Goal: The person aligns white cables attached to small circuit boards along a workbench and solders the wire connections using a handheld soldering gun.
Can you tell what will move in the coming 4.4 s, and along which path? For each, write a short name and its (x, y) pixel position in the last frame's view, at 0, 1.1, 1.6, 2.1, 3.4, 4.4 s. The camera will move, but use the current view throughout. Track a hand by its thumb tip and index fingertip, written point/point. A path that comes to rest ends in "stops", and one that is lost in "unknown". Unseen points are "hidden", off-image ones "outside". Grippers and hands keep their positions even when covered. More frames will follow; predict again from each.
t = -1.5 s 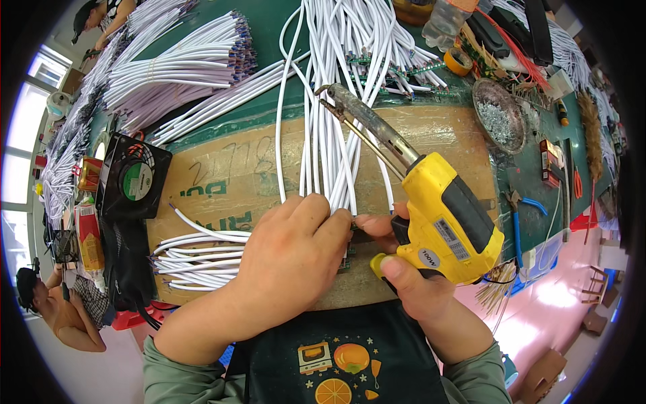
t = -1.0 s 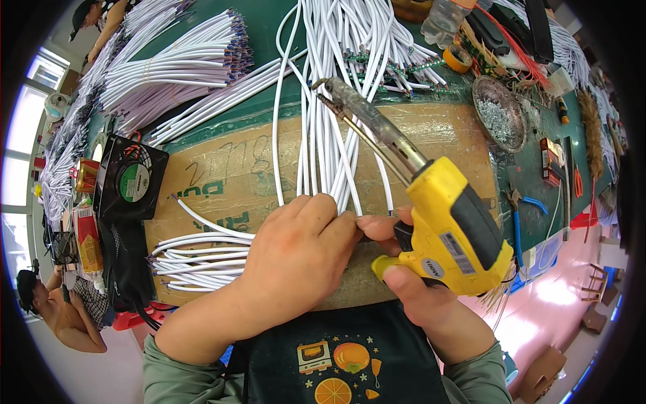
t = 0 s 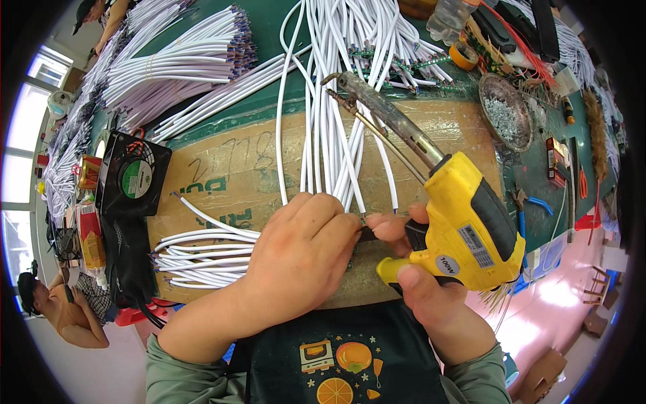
yellow soldering gun: (454, 196) (458, 300) (456, 294) (454, 293) (500, 277) (509, 240)
short white cable: (228, 228) (230, 225) (231, 226) (232, 226) (211, 243) hidden
left hand: (346, 237)/(354, 225) (349, 232)/(352, 226) (348, 230)/(351, 227) (348, 231)/(352, 226) (328, 251)/(332, 243) (377, 254)/(393, 230)
right hand: (400, 273)/(413, 202) (437, 336)/(432, 315) (438, 334)/(430, 303) (434, 332)/(430, 305) (476, 334)/(472, 272) (488, 296)/(477, 241)

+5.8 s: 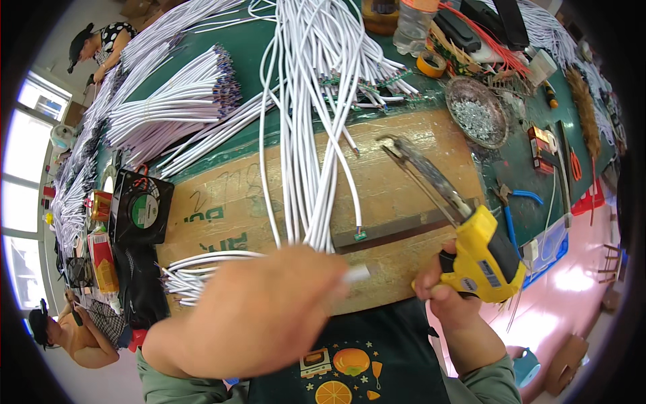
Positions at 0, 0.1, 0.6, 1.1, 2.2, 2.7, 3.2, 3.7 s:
yellow soldering gun: (474, 234) (460, 232) (443, 226) (442, 232) (443, 207) (440, 207) (463, 267) (446, 300)
short white cable: (355, 275) (361, 298) (352, 295) (365, 288) (238, 238) (240, 238) (239, 239) (242, 243)
left hand: (342, 282)/(340, 265) (364, 311)/(363, 295) (374, 298)/(369, 286) (360, 297)/(355, 291) (335, 248)/(334, 244) (336, 251)/(345, 239) (333, 257)/(350, 240) (332, 260)/(351, 241)
right hand: (430, 293)/(442, 240) (409, 294)/(425, 239) (389, 289)/(409, 232) (379, 294)/(395, 243) (389, 279)/(406, 219) (387, 281)/(401, 220) (424, 322)/(422, 284) (431, 337)/(425, 318)

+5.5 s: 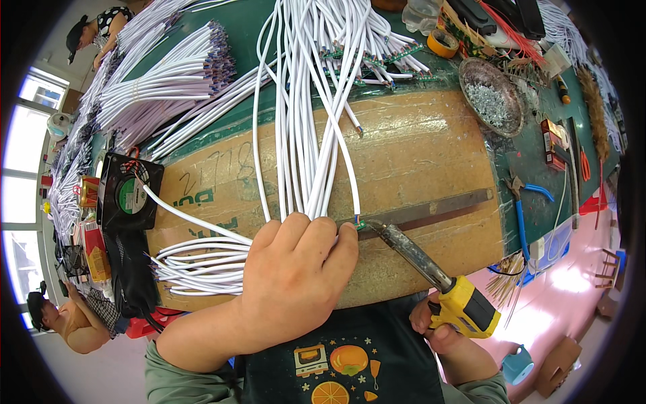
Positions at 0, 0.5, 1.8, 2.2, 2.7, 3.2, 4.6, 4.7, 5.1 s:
yellow soldering gun: (454, 293) (451, 293) (451, 292) (466, 289) (497, 269) (465, 238) (443, 244) (447, 244) (447, 220)
long white cable with circuit board: (348, 165) (348, 165) (348, 165) (348, 165) (348, 165) (352, 218) (346, 298) stops
short white cable: (228, 233) (228, 234) (228, 234) (227, 234) (224, 245) (214, 290) hidden hidden (213, 246)
left hand: (328, 254)/(349, 232) (327, 254)/(348, 231) (328, 255)/(347, 231) (328, 253)/(348, 232) (329, 255)/(349, 234) (330, 341)/(354, 317) (330, 238)/(331, 229) (333, 237)/(331, 229) (332, 237)/(337, 227)
right hand: (438, 336)/(426, 296) (433, 336)/(423, 303) (438, 335)/(425, 306) (444, 337)/(435, 294) (454, 330)/(460, 268) (419, 324)/(418, 246) (418, 331)/(396, 245) (420, 331)/(394, 243) (425, 307)/(405, 215)

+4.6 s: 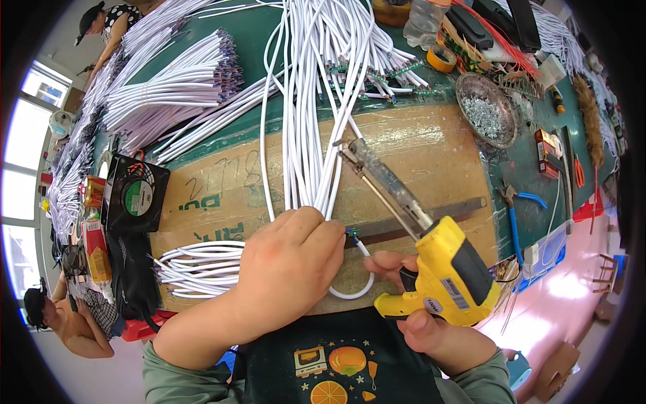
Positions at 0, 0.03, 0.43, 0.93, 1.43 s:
yellow soldering gun: (439, 247) (443, 247) (443, 225) (454, 234) (463, 241)
short white cable: hidden hidden (222, 249) (229, 225) (227, 228)
right hand: (418, 327)/(396, 249) (420, 327)/(394, 247) (424, 305)/(404, 221) unknown

